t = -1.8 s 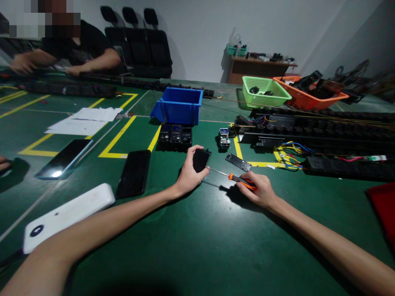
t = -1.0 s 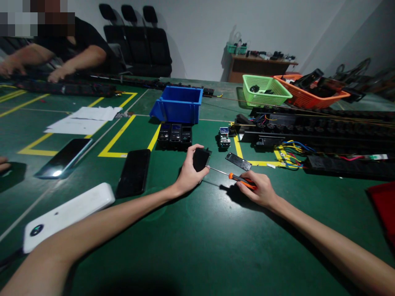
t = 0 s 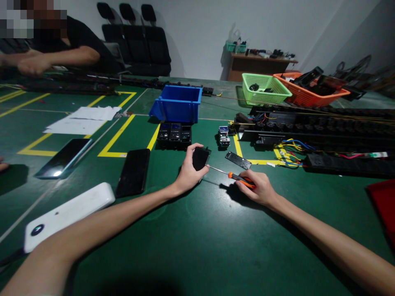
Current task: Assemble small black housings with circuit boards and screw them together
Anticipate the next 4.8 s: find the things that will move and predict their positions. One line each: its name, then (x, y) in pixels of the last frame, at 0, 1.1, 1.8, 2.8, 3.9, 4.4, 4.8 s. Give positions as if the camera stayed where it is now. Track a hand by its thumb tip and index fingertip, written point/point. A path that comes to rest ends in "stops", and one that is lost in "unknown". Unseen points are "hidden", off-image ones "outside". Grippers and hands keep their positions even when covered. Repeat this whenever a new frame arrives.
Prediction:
small black housing: (200, 158) (201, 158) (201, 159) (203, 160) (202, 164) (201, 167) (199, 161)
orange-handled screwdriver: (235, 177) (235, 176) (235, 176) (236, 176) (238, 194) (237, 187) (239, 170)
right hand: (237, 183)/(239, 181) (236, 183)/(238, 176) (238, 179)/(237, 178) (237, 179)/(237, 180) (245, 203)/(234, 197) (235, 185)/(240, 192) (237, 173)/(238, 174)

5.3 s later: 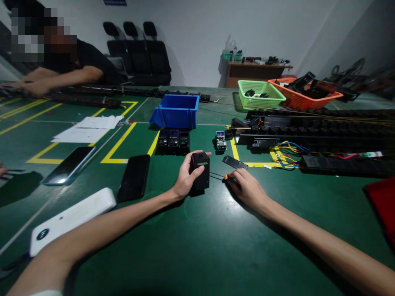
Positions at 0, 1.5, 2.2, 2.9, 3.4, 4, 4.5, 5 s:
small black housing: (200, 170) (206, 173) (218, 170) (214, 173) (209, 168) (210, 167) (212, 170) (214, 170)
orange-handled screwdriver: (228, 178) hidden (249, 181) stops
left hand: (204, 167)/(202, 153) (203, 167)/(208, 156) (206, 169)/(208, 163) (213, 178)/(208, 168) (206, 167)/(203, 163) (212, 174)/(206, 159) (214, 175)/(209, 161) (212, 173)/(208, 161)
right hand: (230, 182)/(227, 180) (215, 187)/(214, 163) (229, 166)/(231, 157) (218, 178)/(217, 165) (223, 171)/(224, 157) (223, 171)/(221, 155) (222, 171)/(219, 158) (220, 178)/(223, 155)

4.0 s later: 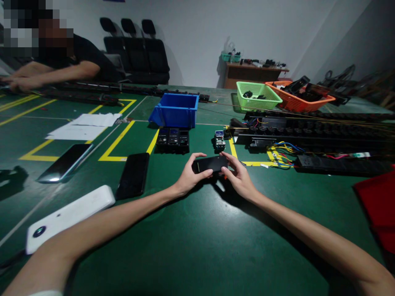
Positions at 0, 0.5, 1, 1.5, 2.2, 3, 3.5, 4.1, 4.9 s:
small black housing: (210, 165) (212, 168) (214, 168) (216, 167) (218, 170) (216, 167) (214, 170) (213, 170) (214, 167)
left hand: (212, 171)/(206, 157) (214, 173)/(209, 160) (213, 171)/(208, 160) (213, 174)/(210, 159) (215, 178)/(213, 163) (214, 175)/(209, 166) (210, 171)/(209, 167) (210, 171)/(207, 167) (212, 176)/(210, 161)
right hand: (223, 169)/(221, 153) (222, 169)/(219, 156) (220, 175)/(223, 153) (221, 175)/(225, 155) (225, 174)/(227, 156) (223, 176)/(221, 161) (219, 182)/(216, 167) (219, 183)/(213, 173) (227, 171)/(226, 157)

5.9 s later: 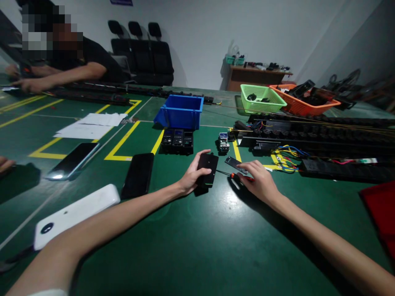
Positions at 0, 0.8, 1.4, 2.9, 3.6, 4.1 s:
right hand: (240, 175)/(236, 168) (237, 175)/(234, 172) (239, 174)/(236, 175) (239, 180)/(231, 169) (244, 161)/(239, 173) (240, 167)/(240, 169)

